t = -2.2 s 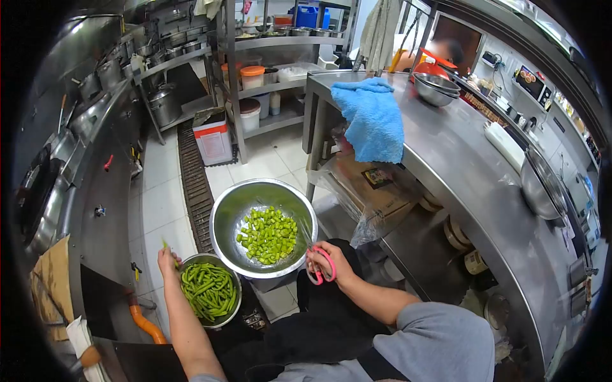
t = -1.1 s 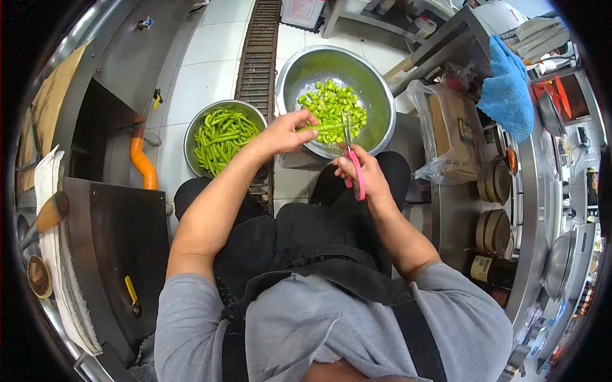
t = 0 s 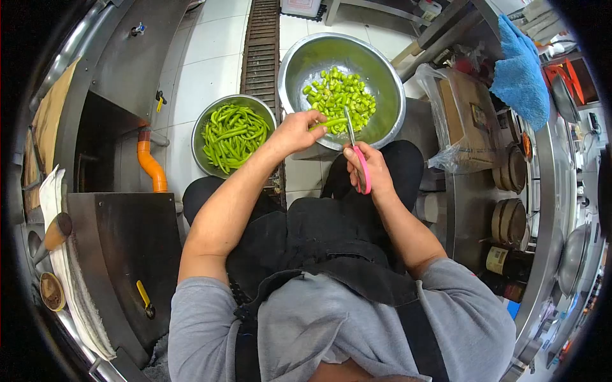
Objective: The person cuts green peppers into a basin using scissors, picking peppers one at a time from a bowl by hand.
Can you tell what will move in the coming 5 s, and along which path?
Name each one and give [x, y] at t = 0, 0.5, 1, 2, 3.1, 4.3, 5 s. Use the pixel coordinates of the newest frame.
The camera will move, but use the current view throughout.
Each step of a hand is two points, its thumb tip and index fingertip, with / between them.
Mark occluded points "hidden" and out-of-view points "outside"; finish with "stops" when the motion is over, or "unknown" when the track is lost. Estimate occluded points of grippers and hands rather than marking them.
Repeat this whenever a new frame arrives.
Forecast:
pink-handled scissors: [356, 149] [354, 148] [354, 153] [347, 153] [347, 155] [359, 145] [400, 140]
green pepper: [330, 122] [333, 126] [324, 111] [332, 126] [332, 126] hidden hidden
left hand: [326, 132]/[321, 123] [329, 135]/[329, 122] [316, 122]/[313, 110] [331, 134]/[330, 120] [327, 130]/[324, 122] [286, 90]/[288, 73] [223, 157]/[219, 159]
right hand: [345, 152]/[343, 151] [343, 152]/[342, 147] [344, 156]/[343, 154] [337, 159]/[336, 152] [336, 159]/[337, 159] [349, 146]/[349, 147] [397, 139]/[394, 132]

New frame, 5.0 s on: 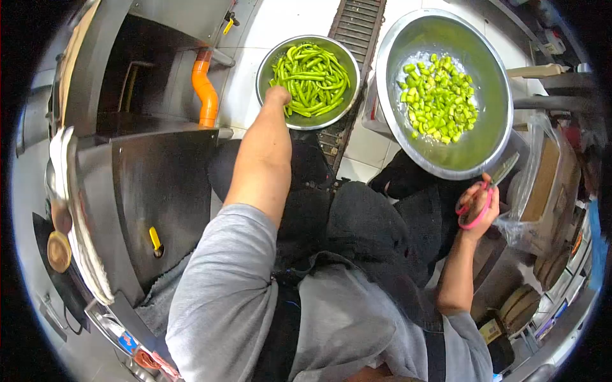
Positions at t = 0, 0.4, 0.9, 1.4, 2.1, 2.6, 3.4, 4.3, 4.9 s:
pink-handled scissors: [486, 189] [486, 178] [489, 194] [475, 258] [465, 294] [458, 264] [481, 202] [487, 214] [452, 183]
green pepper: hidden hidden hidden hidden hidden hidden hidden outside [453, 114]
left hand: [288, 100]/[283, 100] [289, 103]/[281, 105] [295, 91]/[292, 95] [449, 112]/[442, 109] [483, 119]/[474, 108] [269, 43]/[263, 45] [302, 71]/[306, 65] outside [424, 91]/[422, 85]
right hand: [484, 187]/[484, 175] [487, 178]/[486, 167] [483, 188]/[484, 178] [467, 258]/[472, 248] [450, 295]/[462, 279] [444, 263]/[452, 248] [488, 200]/[480, 191] [481, 216]/[485, 201] [438, 189]/[443, 170]

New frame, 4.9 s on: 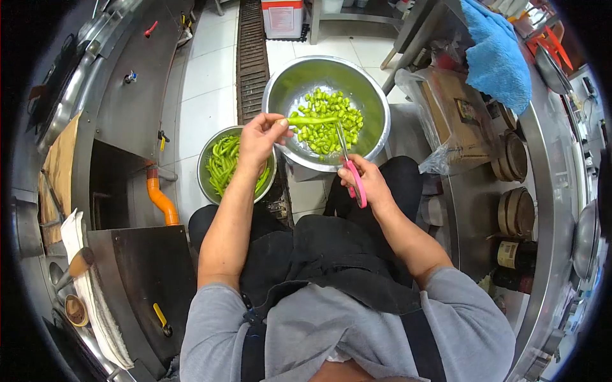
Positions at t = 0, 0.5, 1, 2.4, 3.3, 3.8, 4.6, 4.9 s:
pink-handled scissors: [348, 163] [337, 163] [348, 167] [344, 180] [337, 175] [336, 183] [350, 171] [362, 161]
green pepper: [311, 120] [292, 138] [318, 146] [310, 142] [322, 154] [317, 159] hidden hidden
left hand: [284, 120]/[284, 118] [273, 140]/[272, 140] [301, 148]/[299, 147] [304, 148]/[302, 146] [321, 161]/[319, 155] [313, 153]/[311, 145] [231, 111]/[226, 102] [215, 168]/[214, 172]
right hand: [337, 172]/[339, 161] [328, 168]/[329, 170] [338, 172]/[337, 170] [334, 183]/[335, 182] [327, 182]/[328, 176] [326, 190]/[327, 182] [341, 174]/[340, 171] [355, 161]/[353, 158]

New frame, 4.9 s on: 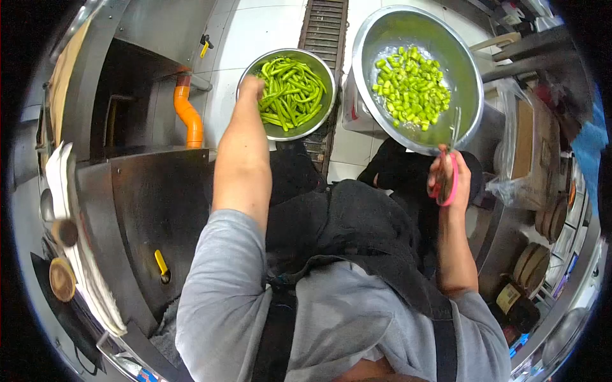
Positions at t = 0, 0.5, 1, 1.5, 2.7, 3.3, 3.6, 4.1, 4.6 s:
pink-handled scissors: [450, 158] [455, 137] [449, 151] [443, 154] [436, 153] [431, 153] [430, 157] [427, 156] [420, 161]
green pepper: hidden hidden [269, 35] [431, 122] [417, 122] [415, 125] [411, 121] [413, 127] [407, 128]
left hand: [261, 89]/[259, 93] [265, 101]/[261, 100] [268, 46]/[267, 51] [417, 129]/[410, 125] [404, 132]/[397, 131] [404, 133]/[398, 129] [401, 130]/[394, 126] [408, 141]/[404, 131] [402, 142]/[404, 126]
right hand: [445, 155]/[440, 147] [453, 139]/[448, 132] [440, 155]/[438, 140] [433, 157]/[431, 143] [429, 154]/[422, 146] [423, 156]/[416, 148] [422, 159]/[416, 156] [417, 161]/[413, 151] [411, 167]/[408, 157]

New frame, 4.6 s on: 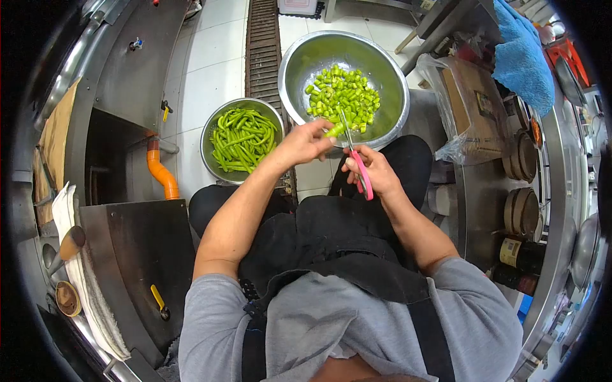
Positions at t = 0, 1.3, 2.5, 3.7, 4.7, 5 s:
pink-handled scissors: [353, 153] [352, 156] [350, 152] [364, 146] [402, 134] [406, 138]
green pepper: [335, 131] [328, 116] [329, 125] hidden hidden hidden
left hand: [333, 143]/[333, 130] [325, 130]/[319, 120] [328, 134]/[323, 125] [295, 102]/[295, 83] [249, 135]/[248, 136] [248, 132]/[246, 131]
right hand: [345, 159]/[344, 154] [345, 165]/[344, 157] [343, 160]/[342, 157] [354, 153]/[352, 147] [396, 132]/[401, 132] [401, 140]/[402, 134]

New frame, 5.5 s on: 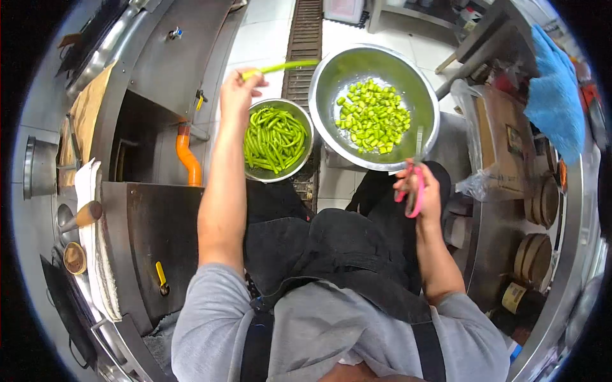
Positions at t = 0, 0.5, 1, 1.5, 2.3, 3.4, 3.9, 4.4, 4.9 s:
pink-handled scissors: [417, 172] [382, 166] [378, 162] [380, 167] [379, 169] [375, 174] [374, 177] [374, 171] [374, 170]
green pepper: [278, 67] [340, 117] [328, 121] [345, 133] [349, 139] [349, 134] [342, 130] [348, 140] [353, 143]
left hand: [260, 74]/[256, 70] [322, 117]/[320, 112] [317, 121]/[314, 116] [333, 135]/[330, 129] [341, 144]/[339, 135] [342, 142]/[338, 136] [340, 138]/[334, 132] [346, 149]/[342, 141] [350, 153]/[347, 145]
right hand: [408, 175]/[407, 161] [372, 173]/[374, 161] [372, 164]/[369, 163] [374, 169]/[373, 167] [371, 172]/[368, 169] [366, 180]/[367, 174] [366, 182]/[367, 178] [365, 178]/[365, 173] [363, 179]/[365, 167]

